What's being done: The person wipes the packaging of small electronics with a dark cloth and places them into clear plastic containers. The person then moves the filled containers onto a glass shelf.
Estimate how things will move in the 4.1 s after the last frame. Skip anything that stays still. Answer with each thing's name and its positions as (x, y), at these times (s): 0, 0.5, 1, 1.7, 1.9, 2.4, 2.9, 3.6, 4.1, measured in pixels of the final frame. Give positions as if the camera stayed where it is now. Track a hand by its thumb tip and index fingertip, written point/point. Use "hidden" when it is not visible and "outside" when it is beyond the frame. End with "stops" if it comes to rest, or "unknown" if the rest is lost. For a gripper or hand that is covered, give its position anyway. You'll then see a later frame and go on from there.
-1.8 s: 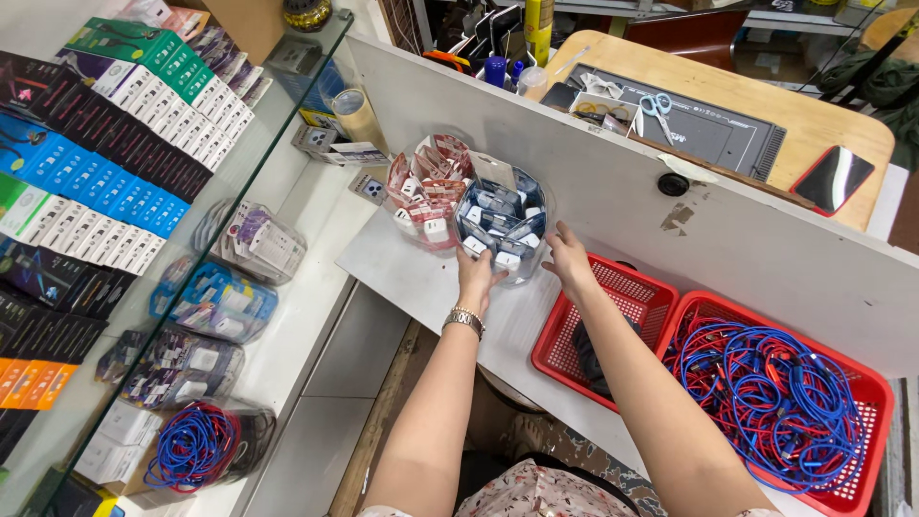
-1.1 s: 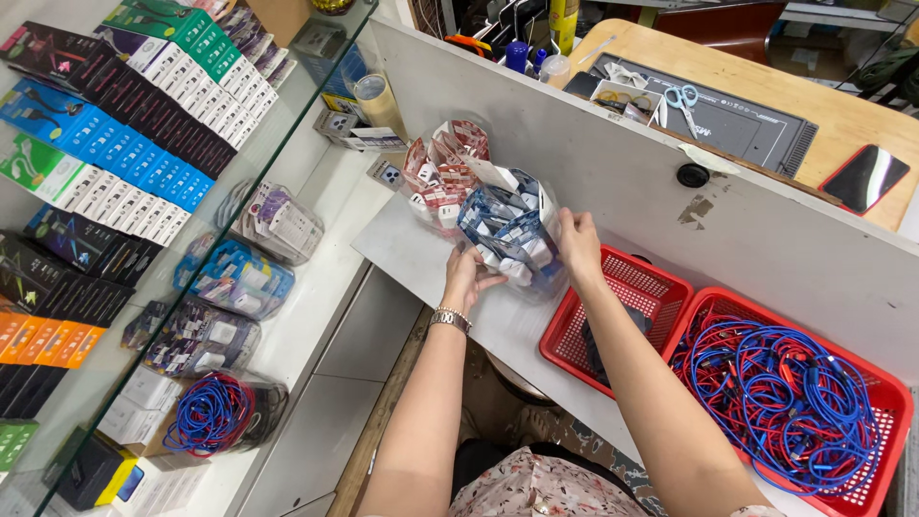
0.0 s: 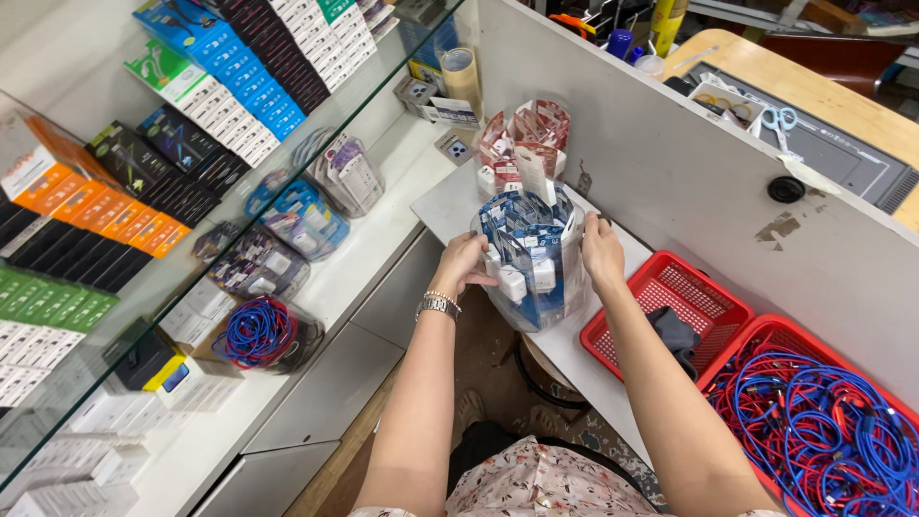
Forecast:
clear plastic container of blue-packaged chargers: (531, 258) (434, 235) (360, 234) (360, 221) stops
clear plastic container of red-packaged chargers: (523, 148) (523, 148) (523, 148) (523, 148) (523, 148) (523, 148) (524, 159) (522, 160) (472, 138)
left hand: (486, 245)/(489, 244) (394, 249)/(378, 227) (327, 257)/(311, 242) (336, 239)/(327, 232) (338, 237)/(324, 232) (390, 199)/(386, 188) (486, 199)/(485, 190) (494, 191)/(478, 190) (461, 172)/(438, 169)
right hand: (591, 215)/(583, 231) (493, 209)/(484, 216) (402, 218)/(395, 219) (391, 202)/(390, 195) (394, 199)/(394, 193) (415, 209)/(419, 193) (511, 205)/(517, 202) (527, 183)/(541, 168) (497, 173)/(515, 153)

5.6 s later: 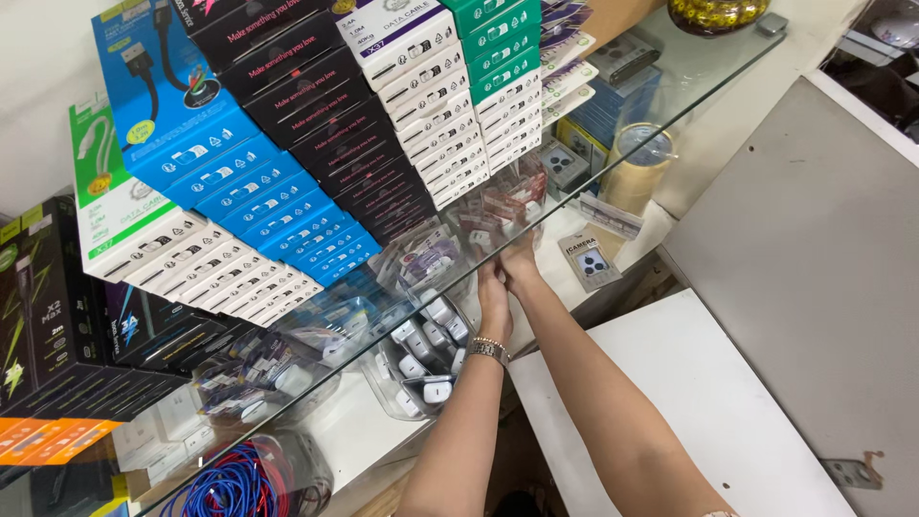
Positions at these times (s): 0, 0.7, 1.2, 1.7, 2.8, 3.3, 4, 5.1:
flat camera lens protector package: (589, 260) (589, 260) (589, 260) (589, 260) (590, 253) (573, 259) (635, 322) outside
left hand: (491, 261)/(483, 247) (536, 276)/(541, 267) (587, 358)/(597, 347) (564, 471)/(576, 453) (573, 283)/(566, 273) (572, 279)/(570, 281) (602, 350)/(602, 328) (666, 437)/(665, 418)
right hand: (492, 236)/(521, 218) (554, 269)/(552, 257) (615, 349)/(603, 334) (600, 461)/(583, 438) (588, 280)/(604, 275) (579, 283)/(598, 270) (667, 344)/(664, 328) (713, 451)/(734, 421)

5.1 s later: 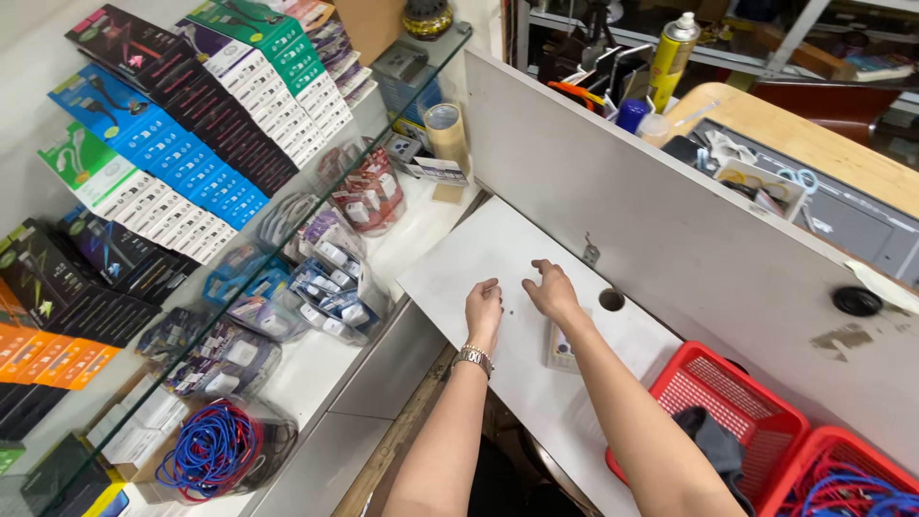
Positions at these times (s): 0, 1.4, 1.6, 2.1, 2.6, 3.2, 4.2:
bundle of flat white packets: (435, 169) (353, 232) (357, 226) (357, 226) (357, 226) hidden hidden
left hand: (497, 288)/(498, 280) (378, 198)/(381, 193) (383, 192)/(383, 187) (410, 175)/(405, 180) (392, 165)/(402, 166) (399, 168)/(406, 172) (385, 137)/(387, 154)
right hand: (525, 284)/(537, 264) (391, 232)/(383, 216) (406, 211)/(401, 208) (426, 170)/(430, 168) (413, 164)/(416, 167) (408, 158)/(410, 167) (398, 157)/(410, 154)

